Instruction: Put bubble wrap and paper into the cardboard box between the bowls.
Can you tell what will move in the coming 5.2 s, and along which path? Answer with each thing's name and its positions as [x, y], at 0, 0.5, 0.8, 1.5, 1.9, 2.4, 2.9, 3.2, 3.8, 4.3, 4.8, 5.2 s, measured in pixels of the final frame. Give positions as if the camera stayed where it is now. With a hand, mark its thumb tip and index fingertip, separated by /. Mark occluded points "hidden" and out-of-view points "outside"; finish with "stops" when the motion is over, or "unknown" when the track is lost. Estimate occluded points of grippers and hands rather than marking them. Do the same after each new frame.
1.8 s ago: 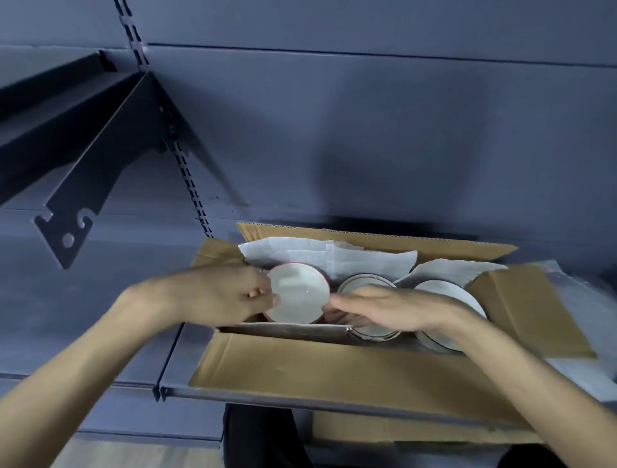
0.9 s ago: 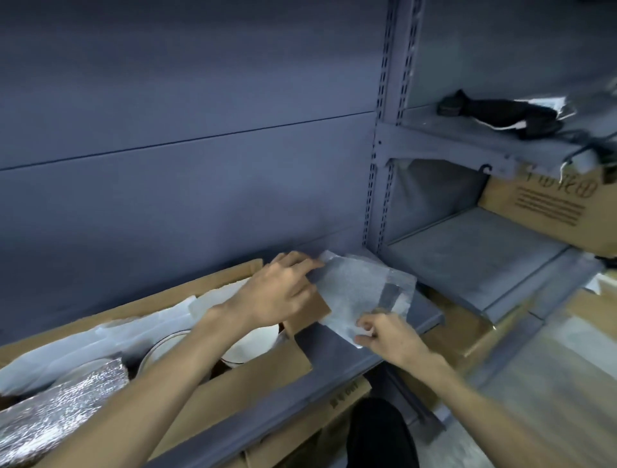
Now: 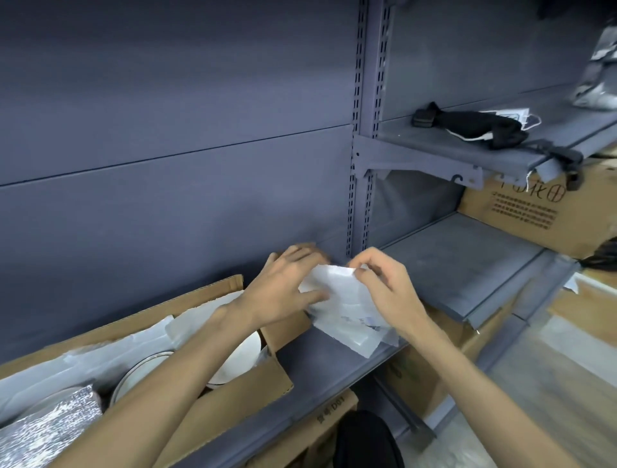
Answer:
white padded sheet with blue label: [337, 291] [268, 240] [247, 256] [135, 349] [129, 396] [128, 420] [82, 434] stops
plain white padded sheet: hidden [344, 301] [343, 302] [313, 291] [261, 256] [202, 298] [210, 323] [217, 328] [203, 345] [215, 358] [215, 366] [215, 369]
left hand: [328, 292]/[327, 268] [247, 230]/[237, 226] [230, 243]/[218, 239] [135, 326]/[122, 322] [137, 369]/[128, 360] [119, 422]/[116, 416] [140, 339]/[135, 321] [183, 319]/[177, 287] [164, 343]/[160, 337] [169, 360]/[163, 381] [189, 380]/[178, 389] [189, 384]/[161, 396]
right hand: [358, 271]/[351, 274] [355, 346]/[354, 345] [365, 347]/[358, 340] [328, 262]/[334, 274] [302, 247]/[298, 254] [243, 282]/[238, 290] [258, 286]/[251, 294] [259, 280]/[248, 288] [244, 337]/[245, 329] [255, 348]/[276, 331] [260, 356]/[276, 346] [255, 351]/[274, 340]

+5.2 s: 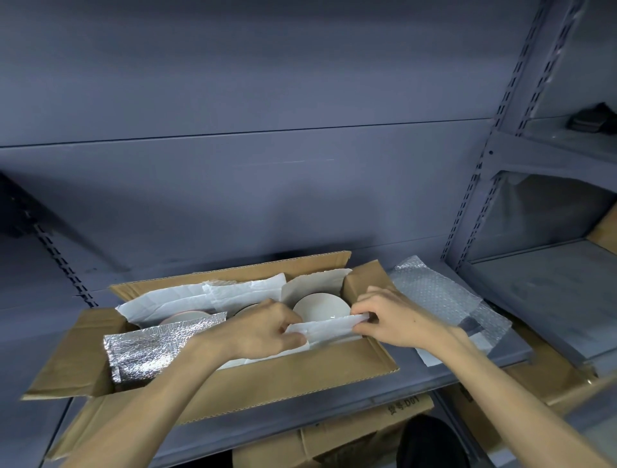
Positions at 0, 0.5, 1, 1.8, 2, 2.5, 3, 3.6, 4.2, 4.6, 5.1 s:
plain white padded sheet: [328, 330] [332, 330] [335, 323] [347, 321] [352, 322] stops
torn white padded sheet: [431, 354] [431, 354] [431, 354] [431, 354] [431, 354] [431, 320] [429, 319] [429, 320] [427, 313] [436, 276] [324, 272]
left hand: [304, 336]/[277, 339] [305, 337]/[283, 341] [290, 287]/[287, 267] [329, 310]/[314, 284] [333, 315]/[311, 304] [331, 321]/[325, 300] [343, 324]/[334, 293] [341, 329]/[354, 301] [346, 336]/[350, 299] [337, 322]/[333, 291] [282, 326]/[281, 305]
right hand: [356, 326]/[380, 320] [359, 318]/[351, 323] [361, 277]/[353, 262] [437, 284]/[424, 276] [455, 304]/[441, 291] [410, 356]/[422, 351] [417, 348]/[421, 348] [423, 347]/[420, 343] [436, 310]/[431, 314] [459, 283]/[452, 282] [309, 297]/[309, 303]

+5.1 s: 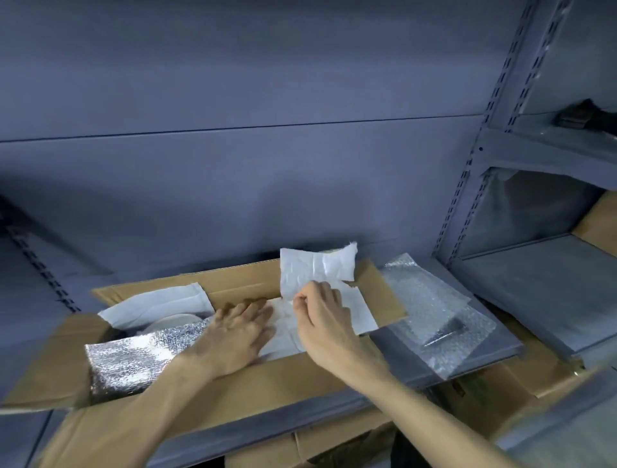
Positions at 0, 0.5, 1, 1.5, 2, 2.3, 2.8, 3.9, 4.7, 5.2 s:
torn white padded sheet: [316, 272] [294, 296] [297, 313] [302, 320] [298, 324] [310, 313] stops
small silver foil sheet: hidden hidden hidden hidden hidden hidden [430, 309] [431, 312] [375, 251] [260, 279]
long silver foil sheet: [143, 359] [143, 359] [143, 359] [143, 359] [143, 359] [143, 359] [143, 359] [143, 359] [143, 359] [185, 348]
left hand: [274, 327]/[273, 306] [266, 303]/[255, 289] [286, 321]/[279, 294] [292, 350]/[287, 294] [288, 347]/[279, 297] [324, 308]/[310, 283] [337, 334]/[346, 302] [340, 328]/[344, 296] [235, 306]/[237, 298] [172, 322]/[151, 303]
right hand: [301, 297]/[301, 303] [274, 336]/[276, 342] [301, 326]/[299, 291] [336, 341]/[322, 300] [330, 329]/[311, 297] [384, 281]/[361, 261] [409, 344]/[421, 319] [413, 336]/[419, 339] [390, 255]/[382, 260] [258, 285]/[259, 296]

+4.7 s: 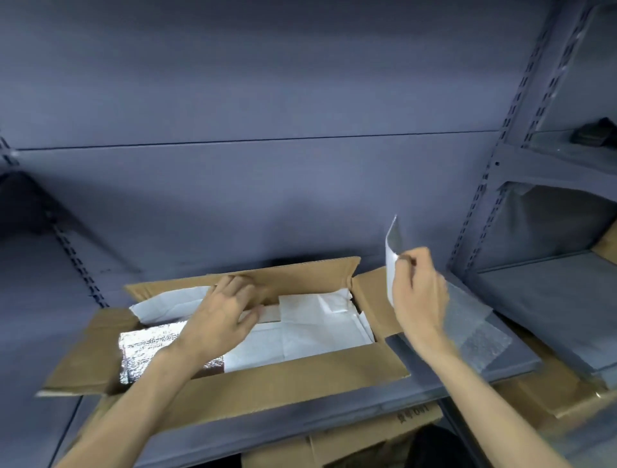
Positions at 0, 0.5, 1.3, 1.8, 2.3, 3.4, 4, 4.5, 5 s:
small silver foil sheet: [393, 259] [283, 281] [228, 311] [228, 329] [231, 334] [245, 346] [249, 348] hidden hidden
long silver foil sheet: [149, 349] [204, 347] [200, 369] [164, 354] stops
left hand: [258, 307]/[258, 300] [197, 320]/[178, 301] [189, 345]/[205, 336] [216, 356]/[230, 300] [233, 352]/[233, 311] [238, 370]/[244, 310] [269, 306]/[276, 301] [414, 310]/[423, 301] [410, 314]/[401, 304]
right hand: [408, 263]/[400, 268] [280, 287]/[281, 298] [193, 343]/[215, 348] [227, 361]/[226, 317] [239, 360]/[233, 304] [270, 354]/[253, 313] [350, 261]/[341, 255] [436, 349]/[444, 323] [469, 332]/[466, 320]

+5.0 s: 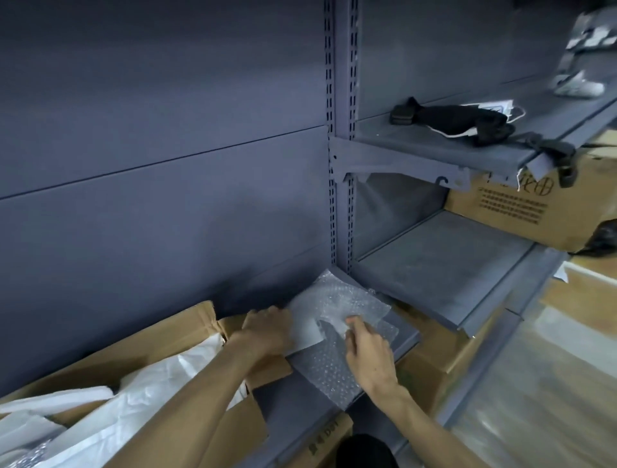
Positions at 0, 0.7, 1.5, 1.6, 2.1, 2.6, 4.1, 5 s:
rectangular silver foil sheet: [304, 326] [292, 285] outside outside outside outside outside outside
small silver foil sheet: [337, 326] [329, 332] outside outside outside outside stops
clear bubble wrap sheet: [342, 301] [342, 301] [342, 301] [342, 301] [342, 301] [342, 301] [342, 301] [333, 309]
left hand: [291, 336]/[284, 327] [275, 271]/[270, 282] outside outside outside outside outside/[58, 426] [202, 391]/[210, 349]
right hand: [350, 333]/[345, 322] [329, 340]/[330, 335] outside/[14, 463] outside outside/[2, 467] outside/[31, 430] [155, 354]/[136, 341] [327, 350]/[325, 347]

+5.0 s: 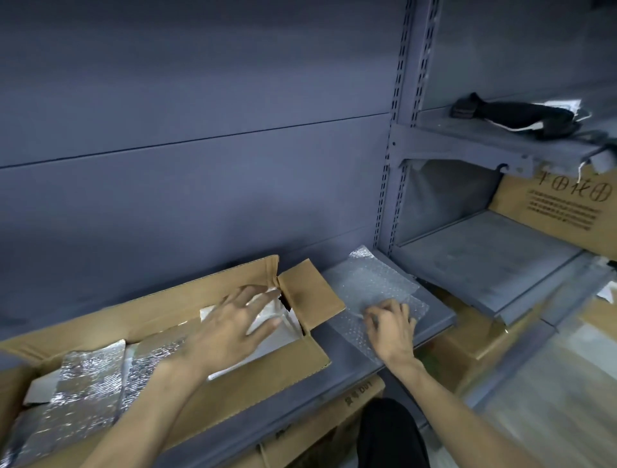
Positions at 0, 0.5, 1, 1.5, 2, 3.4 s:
clear bubble wrap sheet: [371, 288] [362, 216] [185, 280] [91, 369] [86, 359] [113, 356]
clear bubble wrap sheet: [362, 333] [362, 333] [362, 333] [362, 333] [362, 333] [385, 308]
left hand: [277, 319]/[278, 293] [256, 275]/[249, 254] [51, 289]/[78, 273] outside [59, 354]/outside [198, 340]/[204, 316]
right hand: [370, 316]/[367, 314] [356, 248]/[347, 249] [136, 350]/[150, 348] [136, 372]/[127, 349] [164, 355]/[155, 338] [355, 320]/[362, 321]

